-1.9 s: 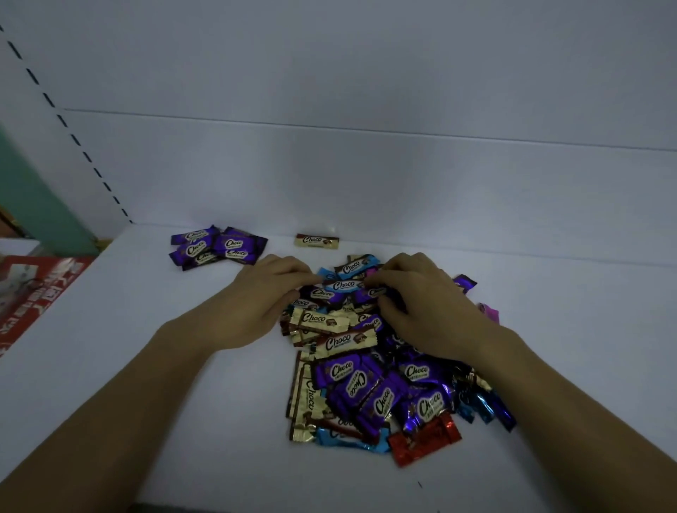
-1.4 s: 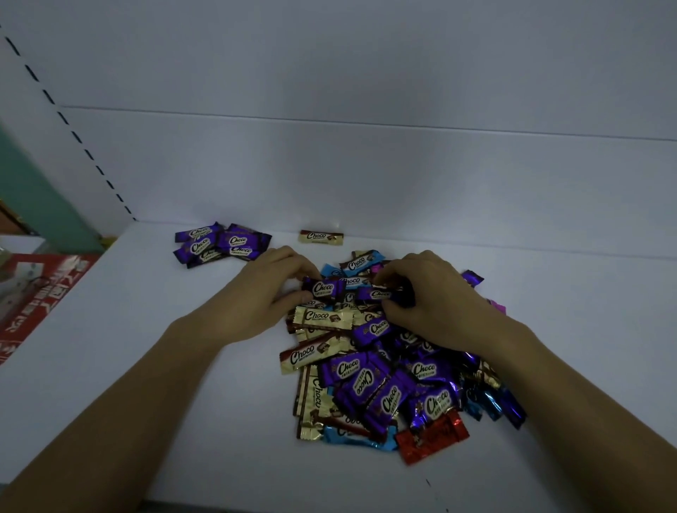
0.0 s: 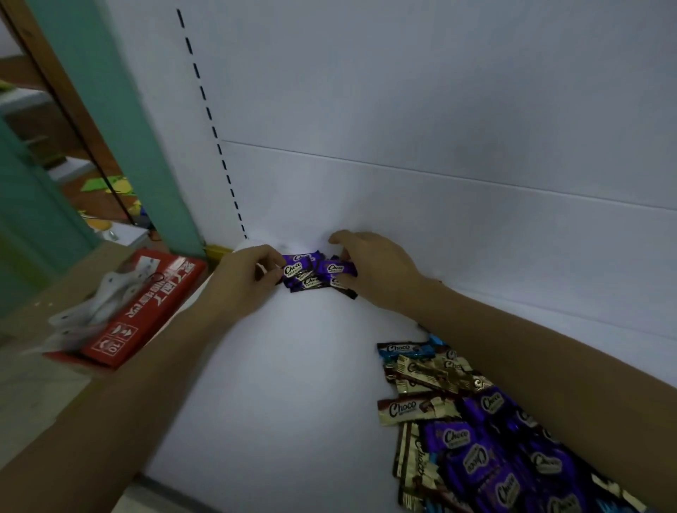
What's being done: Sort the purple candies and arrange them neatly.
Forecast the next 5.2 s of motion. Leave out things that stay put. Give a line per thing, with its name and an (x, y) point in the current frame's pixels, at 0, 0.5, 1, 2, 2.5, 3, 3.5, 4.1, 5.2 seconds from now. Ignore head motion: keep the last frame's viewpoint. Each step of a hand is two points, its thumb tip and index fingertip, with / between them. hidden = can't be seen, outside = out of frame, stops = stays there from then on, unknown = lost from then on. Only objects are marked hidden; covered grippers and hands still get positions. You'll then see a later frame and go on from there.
purple candy: hidden hidden (498, 402) (471, 377) (466, 369) (326, 300) (298, 271) hidden hidden
purple candy: hidden hidden hidden (535, 423) (541, 415) (417, 312) (334, 267) (335, 274) (335, 274)
left hand: (276, 273)/(283, 270) (377, 296)/(378, 283) (506, 396)/(495, 374) (481, 393)/(476, 364) (476, 387)/(474, 353) (332, 310)/(318, 306) (300, 280)/(290, 276) (406, 292)/(418, 273) (401, 361)/(410, 338)
right hand: (337, 275)/(334, 241) (468, 320)/(461, 269) (529, 393)/(509, 363) (539, 441)/(529, 412) (538, 435)/(532, 401) (412, 323)/(415, 307) (332, 276)/(345, 263) (490, 307)/(473, 287) (471, 338)/(469, 316)

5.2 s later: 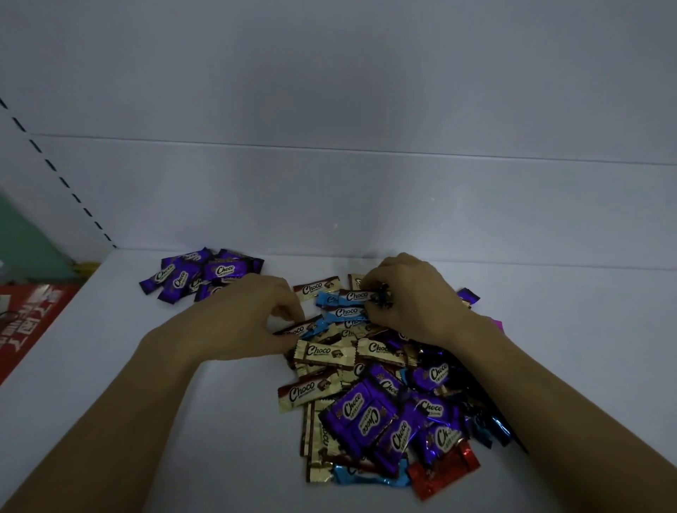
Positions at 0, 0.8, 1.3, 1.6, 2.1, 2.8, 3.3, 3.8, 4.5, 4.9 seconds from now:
blue and brown candy: (301, 330) (294, 329) (410, 273) (498, 269) (504, 271) stops
blue and brown candy: (360, 296) (380, 294) (484, 280) (544, 276) stops
purple candy: hidden hidden hidden hidden hidden (426, 316) (418, 294) (199, 273) (181, 278) (186, 280)
purple candy: hidden hidden hidden hidden hidden (485, 307) (510, 292) (296, 260) (230, 266) (230, 266)
left hand: (301, 342)/(308, 317) (294, 332)/(296, 318) (412, 288)/(412, 270) (490, 276)/(487, 267) (472, 273)/(465, 251) (415, 323)/(436, 313) (416, 303)/(429, 281) (217, 284)/(208, 271) (205, 289)/(200, 277) (309, 342)/(312, 321)
right hand: (365, 303)/(362, 282) (380, 304)/(374, 273) (485, 295)/(487, 262) (546, 285)/(554, 262) (517, 294)/(513, 268) (470, 314)/(465, 296) (509, 306)/(506, 289) (299, 270)/(303, 257) (264, 261)/(266, 244) (374, 321)/(362, 298)

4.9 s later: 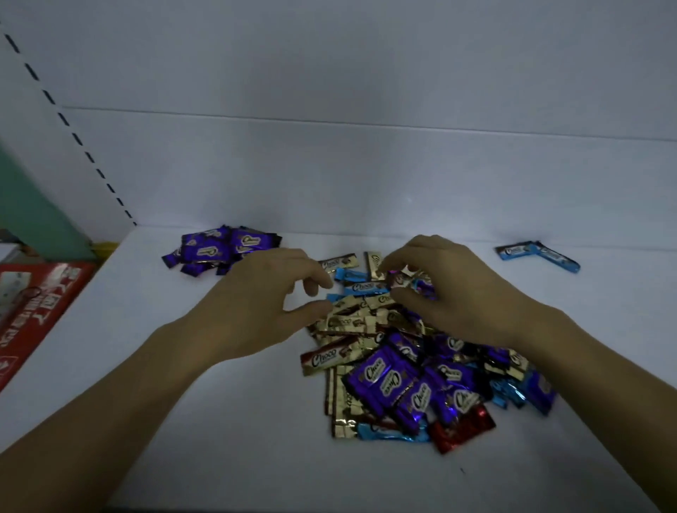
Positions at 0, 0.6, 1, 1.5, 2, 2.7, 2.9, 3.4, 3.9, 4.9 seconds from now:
purple candy: (373, 370) (371, 370) (366, 370) (240, 286) (198, 242) (195, 238) (195, 238) (195, 238) (195, 238) hidden
purple candy: (390, 384) (389, 384) (398, 384) (320, 270) (248, 227) stops
blue and brown candy: (349, 275) (349, 275) (349, 275) (349, 275) (349, 275) (349, 275) (349, 274) (346, 269) (387, 237) (537, 256)
blue and brown candy: (365, 288) (365, 288) (365, 288) (365, 288) (365, 288) (365, 288) (366, 287) (367, 280) (448, 247) (570, 255)
left hand: (332, 308)/(334, 289) (377, 394)/(378, 357) (376, 387)/(367, 357) (242, 302)/(229, 288) (200, 252)/(190, 244) (329, 272)/(342, 254) (347, 279)/(362, 260) (335, 272)/(335, 267) (384, 254)/(383, 240) (514, 261)/(510, 244)
right hand: (393, 291)/(381, 270) (413, 400)/(385, 356) (417, 404)/(407, 369) (329, 285)/(336, 266) (241, 234)/(262, 224) (371, 275)/(367, 270) (368, 290)/(366, 275) (379, 277)/(377, 275) (458, 249)/(464, 240) (589, 245)/(587, 254)

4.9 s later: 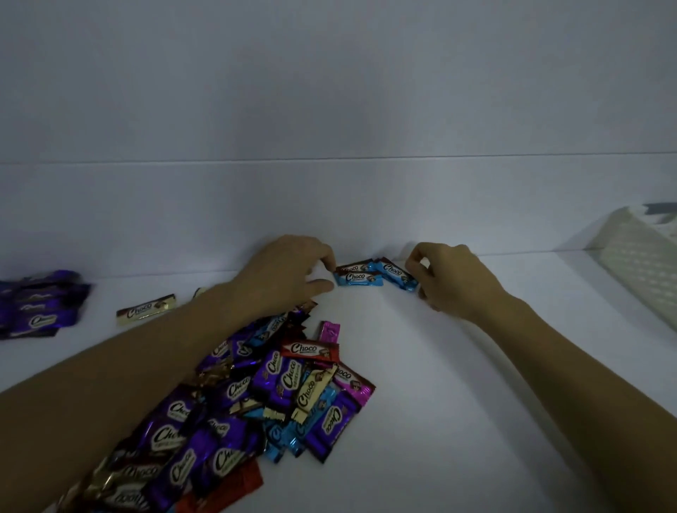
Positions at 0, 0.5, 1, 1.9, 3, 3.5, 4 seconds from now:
blue and brown candy: hidden hidden (235, 290) (349, 277) (357, 279) stops
blue and brown candy: (270, 329) (270, 329) (284, 319) (397, 267) stops
purple candy: hidden hidden hidden hidden (215, 340) (71, 328) outside
purple candy: hidden hidden hidden hidden (272, 367) (243, 344) (70, 295)
left hand: (334, 285)/(332, 268) (224, 296)/(235, 285) (238, 292)/(239, 284) (344, 271)/(344, 265) (233, 346)/(256, 332) (189, 309)/(202, 310) outside
right hand: (409, 261)/(413, 269) (288, 295)/(270, 292) (281, 322)/(267, 313) (414, 268)/(412, 273) (283, 353)/(256, 340) (263, 331)/(255, 327) (97, 285)/(100, 289)

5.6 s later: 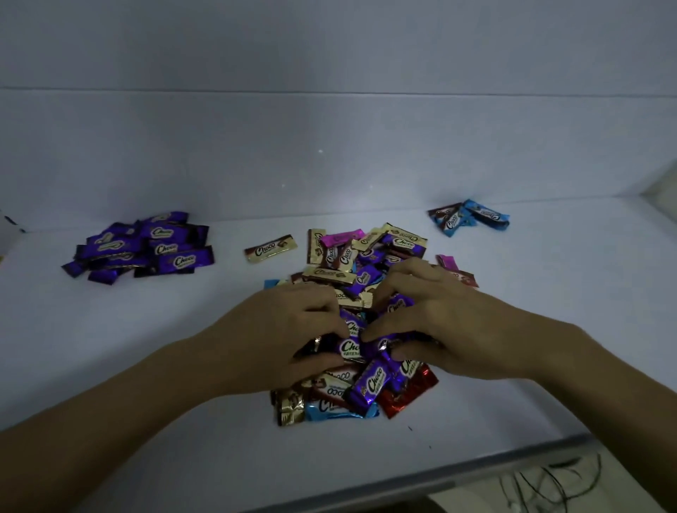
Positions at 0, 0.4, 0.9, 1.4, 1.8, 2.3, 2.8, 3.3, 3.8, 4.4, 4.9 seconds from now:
purple candy: (348, 348) (345, 350) (320, 327) (160, 275) (105, 257) (123, 277) (132, 279) (132, 279) (132, 279) hidden hidden
purple candy: (381, 344) (391, 353) (368, 326) (253, 248) (145, 226) (146, 232) (146, 232) (146, 232) (146, 232) (146, 232) hidden
purple candy: hidden hidden hidden (352, 325) (352, 325) (352, 325) (352, 325) (353, 329) (349, 326) (188, 295) (126, 267)
purple candy: hidden hidden hidden (399, 339) (399, 339) (399, 339) (399, 339) (402, 341) (404, 341) (272, 266) (143, 224)
left hand: (345, 355)/(347, 338) (341, 360)/(340, 339) (313, 341)/(311, 320) (154, 292)/(151, 277) (107, 273)/(99, 254) (133, 284)/(124, 261) (292, 299)/(293, 265) (352, 338)/(361, 306) (351, 336)/(351, 310) (187, 311)/(181, 290) (127, 278)/(117, 260)
right hand: (391, 355)/(364, 335) (388, 380)/(366, 352) (386, 320)/(384, 313) (273, 236)/(266, 236) (164, 214)/(159, 213) (207, 236)/(201, 225) (353, 281)/(336, 265) (412, 348)/(399, 328) (414, 345)/(410, 325) (286, 256)/(282, 251) (162, 212)/(164, 211)

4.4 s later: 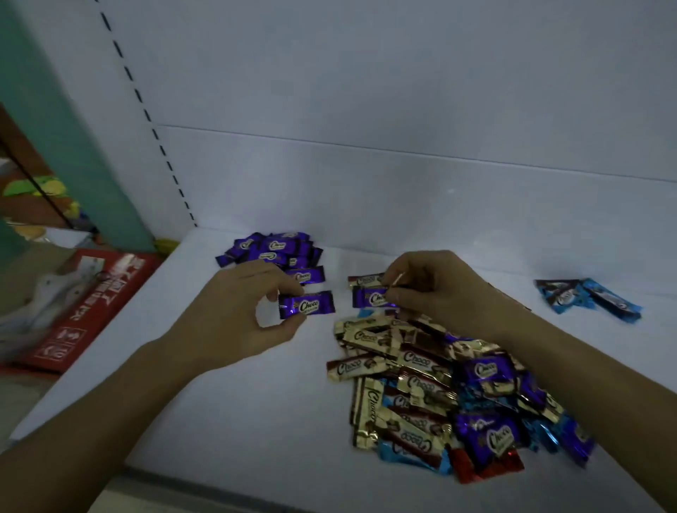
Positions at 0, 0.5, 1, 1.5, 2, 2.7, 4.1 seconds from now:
purple candy: (307, 305) (260, 269) (264, 280) (269, 291) stops
purple candy: (377, 298) (280, 238) (285, 239) (291, 240) stops
gold and brown candy: hidden hidden hidden (380, 320) (372, 343) (381, 301) (398, 269)
gold and brown candy: hidden hidden (422, 362) (422, 362) (417, 360) (447, 348) (457, 290)
left hand: (305, 317)/(302, 299) (259, 278)/(255, 262) (315, 281)/(315, 253) (375, 309)/(398, 302) (388, 366)/(407, 337) (377, 298)/(399, 289) (403, 257)/(405, 254)
right hand: (390, 292)/(387, 287) (294, 232)/(296, 231) (363, 250)/(362, 235) (427, 347)/(406, 315) (427, 392)/(418, 354) (447, 330)/(454, 330) (457, 275)/(455, 271)

